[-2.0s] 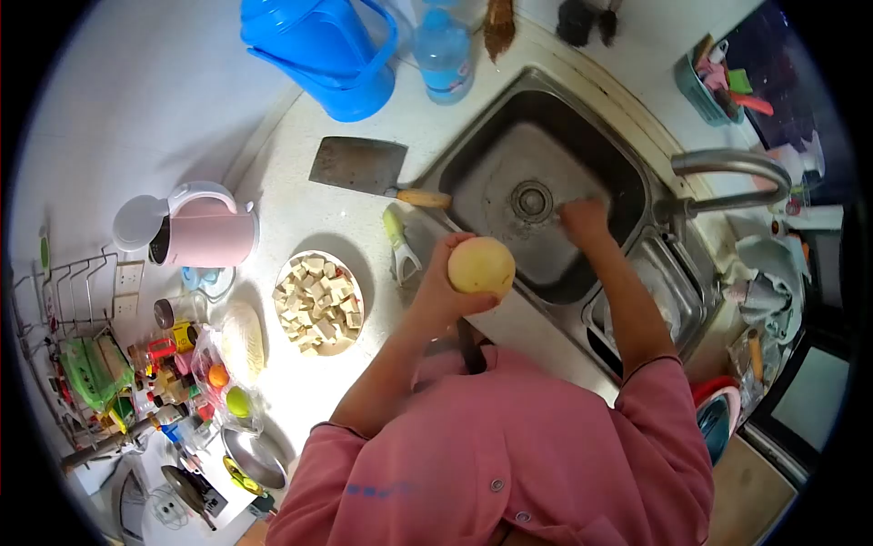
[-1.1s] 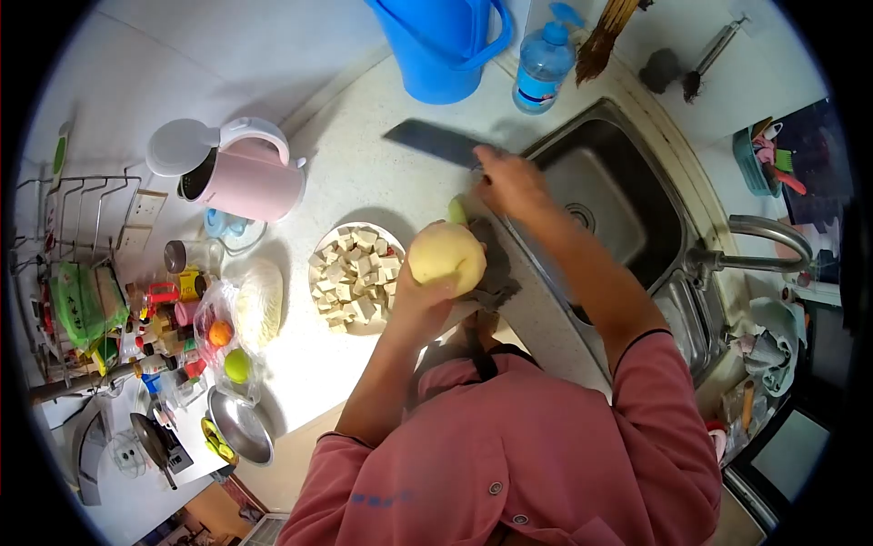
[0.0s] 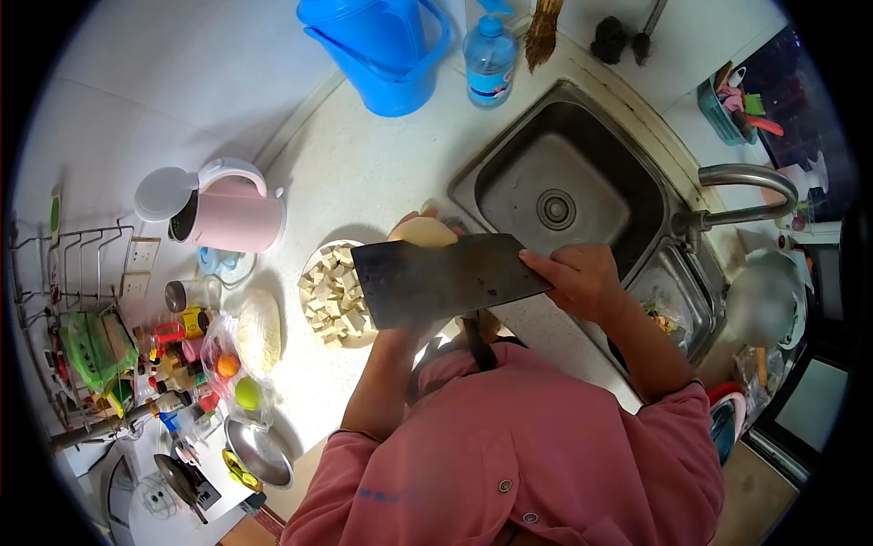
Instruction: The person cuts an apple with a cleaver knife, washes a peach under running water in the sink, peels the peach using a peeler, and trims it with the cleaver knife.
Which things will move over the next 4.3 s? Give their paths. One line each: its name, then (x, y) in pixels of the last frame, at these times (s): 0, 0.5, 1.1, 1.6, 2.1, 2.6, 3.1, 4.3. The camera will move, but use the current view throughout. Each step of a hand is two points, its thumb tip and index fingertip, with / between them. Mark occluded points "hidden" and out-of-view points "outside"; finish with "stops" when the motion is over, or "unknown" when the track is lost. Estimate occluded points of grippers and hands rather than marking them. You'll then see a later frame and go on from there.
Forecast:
peeled pale yellow apple: (424, 238) (406, 239) (374, 275) (357, 294) (385, 297) (441, 310) (467, 295) (441, 261)
pale apple slice: hidden hidden hidden hidden hidden (465, 247) (555, 259) (566, 235)
cleaver with wooden handle: (457, 278) (437, 262) (413, 241) (417, 181) stops
left hand: (426, 255)/(425, 216) (435, 269)/(402, 220) (387, 287)/(391, 241) (368, 297)/(376, 259) (399, 301)/(394, 256) (445, 323)/(443, 256) (435, 311)/(461, 247) (400, 279)/(434, 223)
right hand: (540, 278)/(527, 255) (519, 276)/(509, 254) (485, 273)/(491, 264) (463, 212)/(451, 188) (419, 266)/(409, 228) (475, 246)/(466, 245) (565, 269)/(554, 251) (576, 243)/(568, 234)

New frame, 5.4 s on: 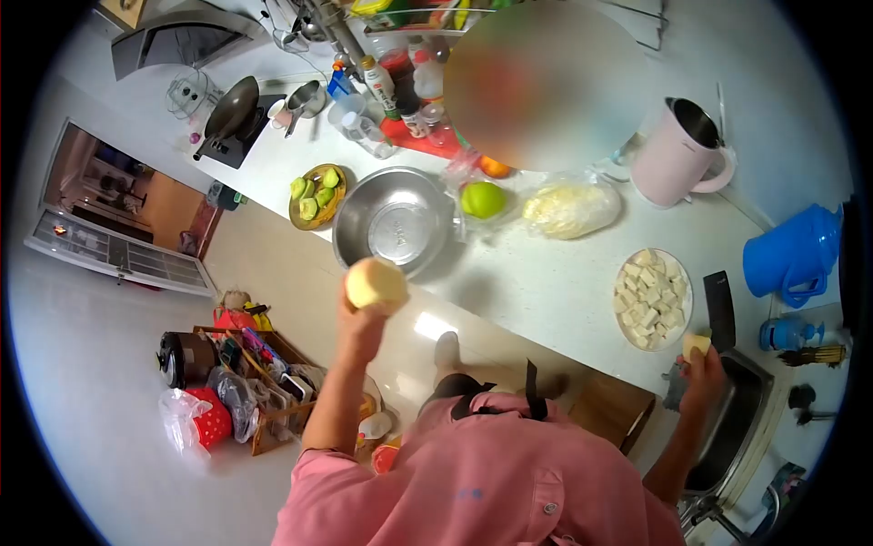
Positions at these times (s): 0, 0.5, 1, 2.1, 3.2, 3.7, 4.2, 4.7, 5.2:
peeled pale yellow apple: (377, 287) (291, 214) (326, 192) (331, 192) (331, 192) (331, 192) (331, 192) hidden hidden
pale apple slice: (696, 347) (574, 316) (557, 326) (556, 334) (693, 416) (684, 371) (687, 446) (675, 471) (672, 505)
red-orange peach: (495, 165) (495, 165) (495, 165) (495, 165) (496, 162) (499, 163) (502, 167) (591, 265) (685, 394)
left hand: (381, 303)/(370, 264) (296, 219)/(288, 206) (331, 204)/(322, 182) (446, 221)/(452, 204) (503, 174)/(499, 145) (503, 180)/(502, 146) (503, 181)/(513, 155) (591, 285)/(607, 250) (692, 402)/(696, 379)
right hand: (696, 350)/(694, 343) (572, 320)/(573, 316) (557, 327)/(561, 322) (549, 345)/(561, 327) (698, 433)/(703, 404) (677, 378)/(688, 365) (689, 445)/(688, 444) (674, 473)/(677, 470) (665, 510)/(674, 503)

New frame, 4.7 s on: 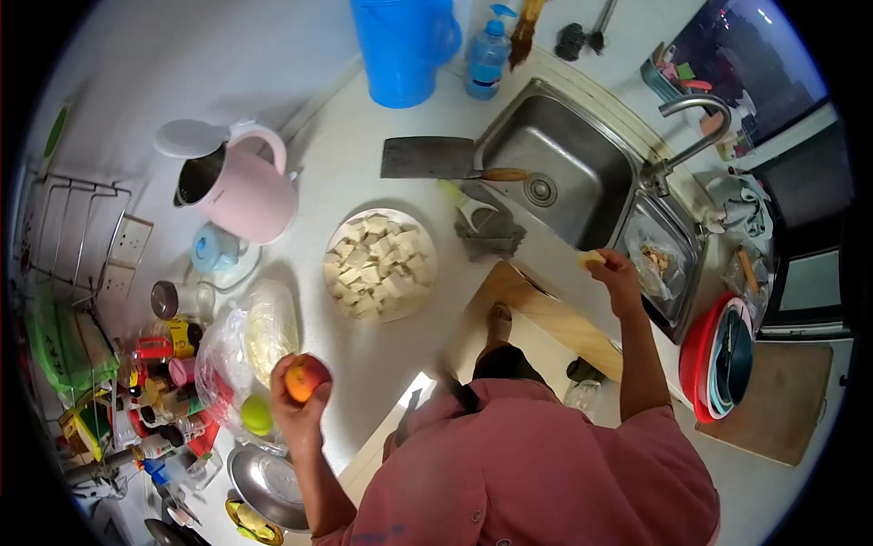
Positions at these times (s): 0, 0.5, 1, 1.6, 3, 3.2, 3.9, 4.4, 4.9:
pale apple slice: (591, 258) (631, 269) (768, 252) hidden hidden hidden hidden hidden hidden
red-orange peach: (307, 379) (487, 275) (531, 238) (484, 244) (627, 136) (634, 131) hidden hidden hidden
left hand: (325, 387)/(294, 358) (496, 275)/(474, 251) (542, 233)/(512, 221) (504, 256)/(471, 223) (621, 113)/(627, 124) (630, 108)/(637, 119) (630, 114)/(623, 110) (642, 128)/(636, 115) (654, 130)/(654, 118)
right hand: (591, 262)/(591, 254) (633, 280)/(631, 264) (779, 255)/(774, 245) (471, 207)/(474, 194) (649, 180)/(651, 193) (650, 184)/(652, 194) (620, 124)/(612, 122) (639, 125)/(629, 120) (629, 125)/(622, 121)

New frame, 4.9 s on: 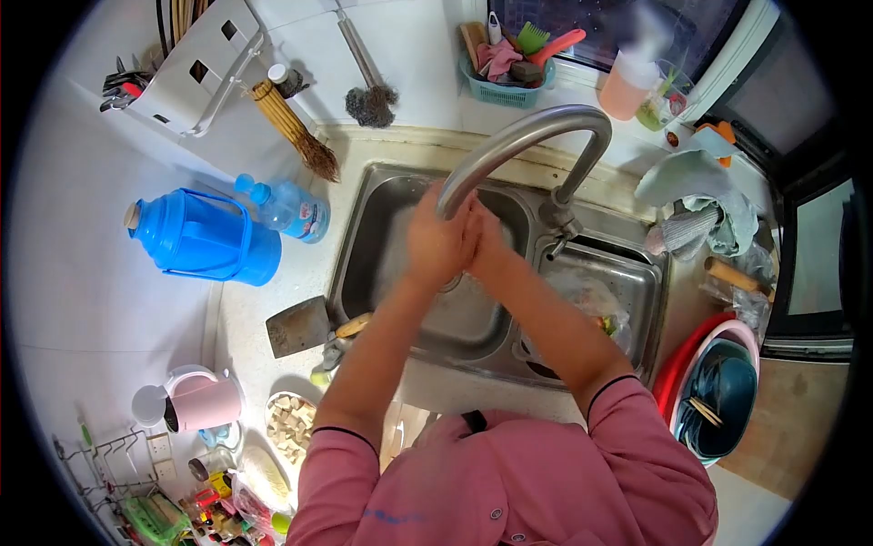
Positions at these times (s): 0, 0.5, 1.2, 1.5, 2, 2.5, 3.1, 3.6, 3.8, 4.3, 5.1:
red-orange peach: hidden (455, 230) (430, 272) (416, 283) (307, 313) (258, 366) (302, 316) (421, 335) (424, 344) (424, 367) (425, 371)
green and white peeler: (325, 377) (325, 377) (325, 377) (325, 377) (325, 377) (324, 376) (404, 302) (455, 295) (450, 304) (481, 272) (455, 268)
metal faucet lever: (558, 246) (558, 246) (556, 219) (559, 237) stops
left hand: (473, 213)/(469, 191) (465, 217)/(448, 193) (416, 260)/(418, 252) (404, 271)/(408, 262) (285, 308)/(305, 297) (254, 371)/(252, 348) (301, 331)/(297, 286) (431, 354)/(422, 313) (433, 360)/(426, 323) (425, 384)/(428, 340) (434, 404)/(428, 348)
right hand: (453, 206)/(444, 204) (453, 206)/(437, 201) (517, 232)/(525, 211) (471, 264)/(474, 246) (426, 303)/(432, 303) (331, 383)/(329, 374) (392, 316)/(397, 305) (440, 306)/(451, 285) (437, 318)/(444, 289) (466, 276)/(475, 265) (443, 271)/(450, 260)

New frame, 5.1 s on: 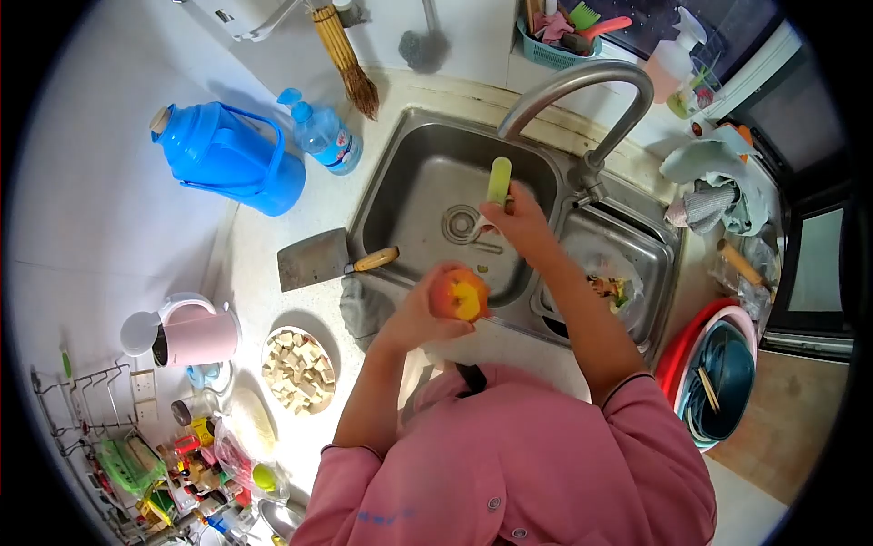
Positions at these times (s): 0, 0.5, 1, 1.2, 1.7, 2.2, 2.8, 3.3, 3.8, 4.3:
red-orange peach: (460, 296) (454, 282) (450, 293) (447, 290) (441, 280) (452, 300) (455, 284) (464, 297) (463, 288) (456, 294)
green and white peeler: (494, 203) (489, 213) (499, 200) (500, 202) (496, 199) (502, 194) (484, 218) (514, 204) (469, 230) (505, 203)
left hand: (467, 331)/(465, 275) (463, 309)/(451, 248) (463, 325)/(455, 269) (465, 321)/(453, 260) (459, 303)/(439, 257) (462, 328)/(451, 265) (475, 307)/(452, 260) (474, 334)/(470, 270) (483, 315)/(469, 272) (478, 322)/(462, 264)
right hand: (485, 202)/(491, 195) (485, 213)/(482, 202) (492, 206)/(501, 196) (493, 207)/(505, 200) (489, 203)/(492, 190) (498, 191)/(496, 187) (481, 223)/(477, 211) (503, 203)/(508, 197) (466, 233)/(464, 225) (500, 214)/(508, 199)

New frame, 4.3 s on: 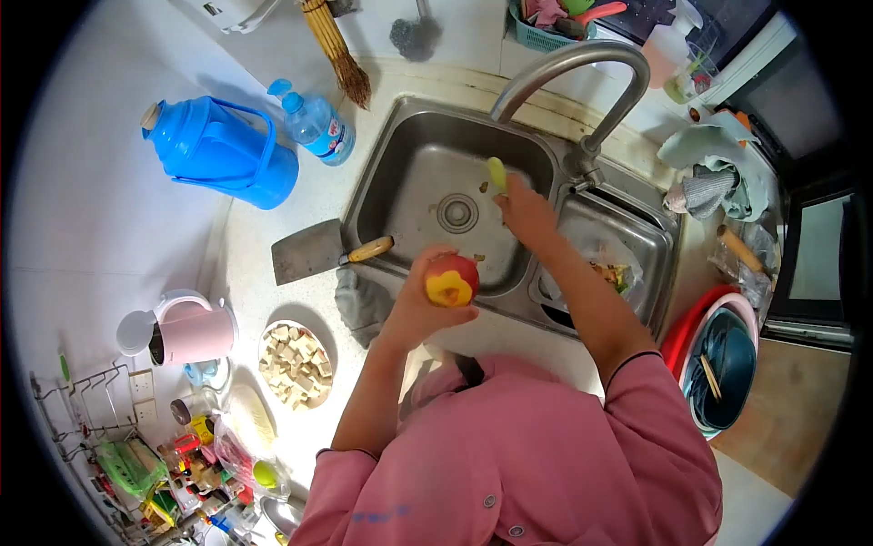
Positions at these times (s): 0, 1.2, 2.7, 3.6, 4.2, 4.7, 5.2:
red-orange peach: (452, 281) (450, 276) (466, 292) (459, 282) (453, 282) (463, 295) (461, 286)
green and white peeler: (501, 190) (508, 176) (491, 204) (474, 225) (488, 211) (501, 193) (463, 238)
left hand: (474, 310)/(456, 251) (465, 299)/(447, 254) (467, 316)/(464, 261) (465, 307)/(451, 261) (456, 300)/(446, 261) (467, 321)/(461, 270) (466, 308)/(455, 262)
right hand: (496, 200)/(503, 185) (498, 180)/(511, 170) (484, 201)/(481, 198) (468, 222)/(465, 217) (481, 209)/(482, 203) (498, 192)/(504, 187) (455, 236)/(452, 218)

